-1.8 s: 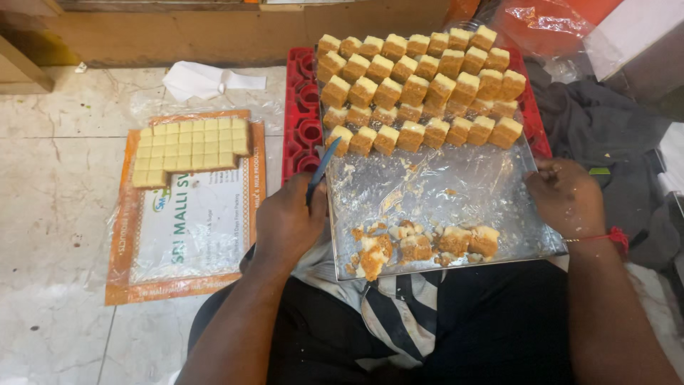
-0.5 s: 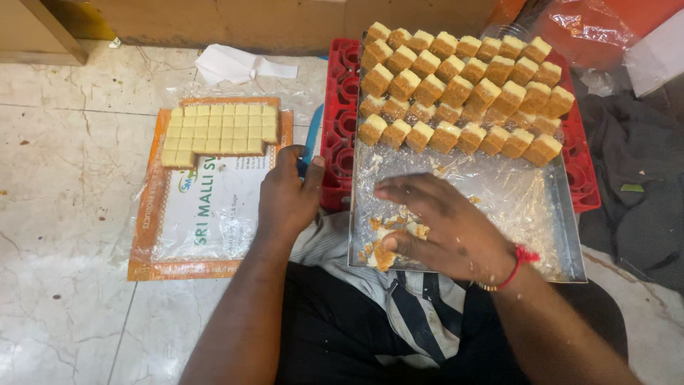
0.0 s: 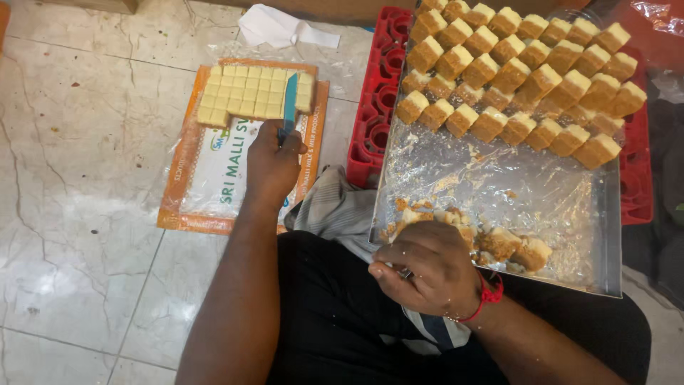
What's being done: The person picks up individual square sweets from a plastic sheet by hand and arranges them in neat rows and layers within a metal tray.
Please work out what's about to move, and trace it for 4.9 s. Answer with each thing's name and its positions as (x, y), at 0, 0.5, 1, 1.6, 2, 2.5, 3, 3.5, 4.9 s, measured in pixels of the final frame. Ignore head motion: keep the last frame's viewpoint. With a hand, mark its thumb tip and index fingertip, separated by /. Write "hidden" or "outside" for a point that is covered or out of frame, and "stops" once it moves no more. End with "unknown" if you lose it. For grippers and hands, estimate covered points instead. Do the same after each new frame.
blue knife: (289, 109) (303, 111) (234, 118) (203, 181) (177, 170) (165, 151) (331, 101) (336, 88) (350, 96)
left hand: (295, 133)/(295, 130) (308, 130)/(305, 131) (241, 135)/(238, 135) (207, 195)/(196, 196) (185, 182)/(181, 188) (173, 168)/(163, 173) (347, 109)/(342, 111) (351, 104)/(348, 105) (353, 108)/(338, 116)
right hand: (370, 267)/(379, 260) (454, 217)/(466, 175) (402, 278)/(393, 252) (308, 160)/(310, 148) (314, 170)/(311, 166) (343, 201)/(342, 183) (614, 228)/(613, 220) (596, 166)/(635, 147) (630, 174)/(634, 162)

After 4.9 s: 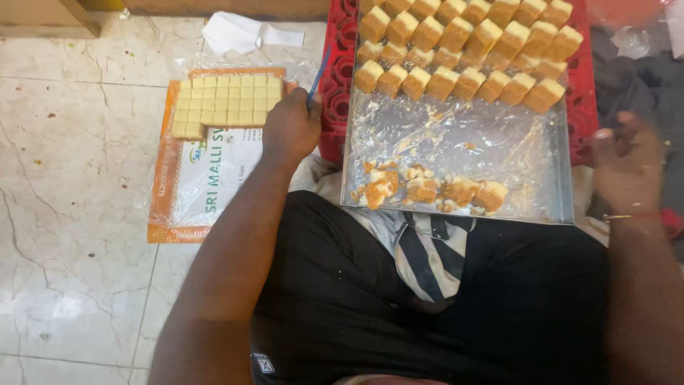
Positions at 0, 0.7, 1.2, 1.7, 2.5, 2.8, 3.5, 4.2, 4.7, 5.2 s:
blue knife: (315, 86) (254, 165) (250, 133) (204, 142) (210, 145) (225, 165) (201, 176) stops
square yellow and brown sweet: (193, 130) (193, 130) (193, 130) (193, 130) (207, 133) (234, 157) (222, 162) (237, 170) (228, 157) (227, 168)
left hand: (319, 97)/(306, 107) (257, 175)/(254, 176) (259, 153)/(253, 156) (205, 159)/(202, 160) (213, 162)/(211, 156) (221, 186)/(219, 175) (206, 183)/(207, 178) stops
right hand: (596, 137)/(600, 125) (302, 109)/(296, 107) (230, 169)/(228, 157) (224, 162)/(238, 143) (224, 157)/(219, 140) (252, 170)/(257, 146) (244, 178)/(223, 156) (259, 178)/(246, 165) (251, 174)/(240, 152) (237, 160)/(242, 145)

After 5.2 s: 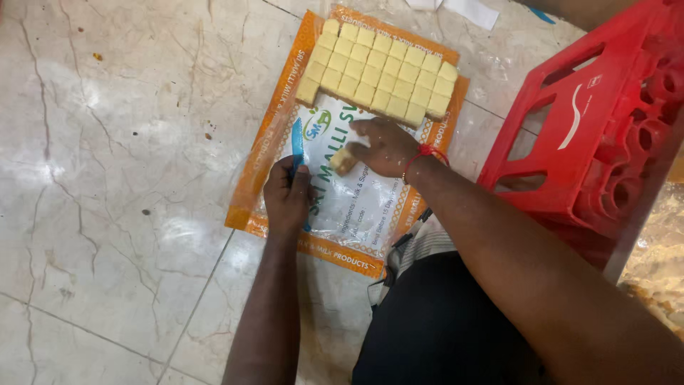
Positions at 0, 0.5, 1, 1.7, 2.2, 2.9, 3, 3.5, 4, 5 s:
blue knife: (297, 152) (292, 153) (293, 153) (293, 154) (375, 105) outside outside outside outside (637, 49)
square yellow and brown sweet: (343, 161) (340, 159) (344, 156) (340, 162) (335, 174) outside outside outside outside outside
left hand: (304, 168)/(302, 163) (301, 168)/(298, 162) (306, 168)/(299, 164) (307, 169)/(298, 163) (293, 158)/(290, 143) outside outside outside outside (632, 79)/(600, 77)
right hand: (349, 148)/(354, 127) (336, 172)/(335, 146) (340, 169)/(341, 146) (348, 172)/(336, 154) (306, 203)/(302, 132) outside outside outside outside outside

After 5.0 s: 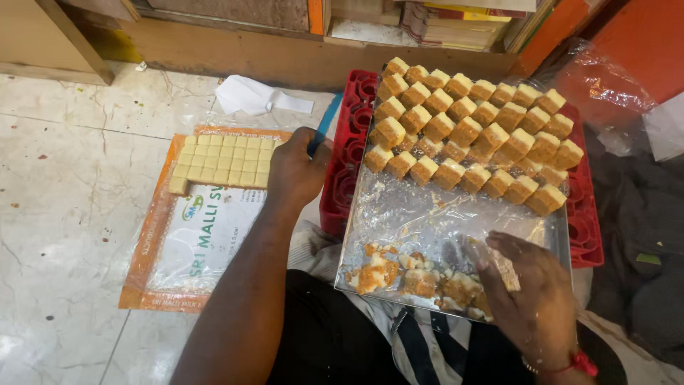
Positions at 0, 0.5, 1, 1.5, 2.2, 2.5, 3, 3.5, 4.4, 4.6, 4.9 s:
blue knife: (324, 125) (365, 177) (307, 161) (194, 222) (260, 194) (262, 198) (264, 201) (229, 227) (220, 230) stops
square yellow and brown sweet: (262, 180) (262, 180) (262, 180) (262, 180) (262, 180) (262, 180) (278, 192) (268, 219) (271, 223) (272, 221) (275, 219)
left hand: (329, 140)/(319, 143) (364, 194)/(347, 194) (308, 183)/(295, 178) (202, 240)/(196, 238) (262, 218)/(259, 216) (265, 219)/(264, 218) (265, 227)/(265, 218) (234, 242)/(233, 235) (227, 241)/(230, 236) stops
right hand: (483, 265)/(494, 244) (489, 278)/(506, 263) (507, 279)/(527, 271) (268, 246)/(264, 227) (291, 202)/(292, 196) (278, 209)/(272, 189) (288, 211)/(294, 186) (285, 217)/(283, 198) (263, 237)/(264, 213) (264, 215)/(268, 195) (264, 230)/(268, 208)

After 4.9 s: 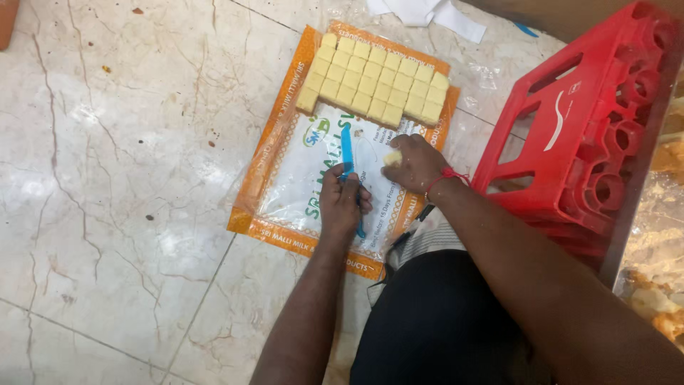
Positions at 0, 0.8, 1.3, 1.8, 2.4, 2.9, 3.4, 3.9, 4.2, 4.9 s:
blue knife: (347, 156) (348, 157) (345, 157) (350, 155) (352, 128) outside outside outside outside (382, 114)
square yellow and brown sweet: (392, 158) (380, 168) (390, 159) (393, 157) (636, 179) outside outside outside outside outside
left hand: (354, 174)/(351, 168) (355, 174)/(353, 169) (353, 174)/(350, 166) (357, 174)/(353, 167) (359, 151)/(352, 144) outside (633, 12)/outside (618, 15)/outside (618, 16)/(601, 4) (379, 139)/(370, 140)
right hand: (385, 169)/(393, 144) (385, 179)/(374, 160) (390, 160)/(399, 141) (397, 169)/(395, 148) (631, 217)/(655, 157) outside outside outside outside (510, 120)/(512, 101)

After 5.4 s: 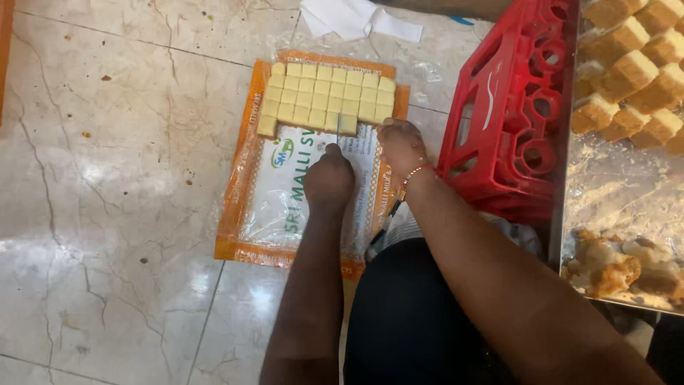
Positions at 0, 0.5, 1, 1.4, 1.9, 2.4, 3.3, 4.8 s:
blue knife: (338, 130) (344, 136) (347, 146) (340, 155) (320, 155) (317, 154) stops
square yellow and brown sweet: (347, 125) (347, 125) (357, 135) (354, 151) (358, 148) (362, 160) hidden (376, 149)
left hand: (340, 159)/(335, 160) (342, 161)/(338, 159) (345, 172)/(343, 161) (340, 175)/(335, 161) (326, 171)/(323, 166) (324, 170)/(323, 167) (324, 171)/(322, 168) (320, 168)/(317, 165)
right hand: (380, 132)/(380, 137) (362, 146)/(365, 119) (369, 149)/(373, 131) (364, 163)/(364, 146) (362, 167)/(359, 143) (369, 177)/(360, 147) (371, 143)/(375, 120) (373, 171)/(369, 141)

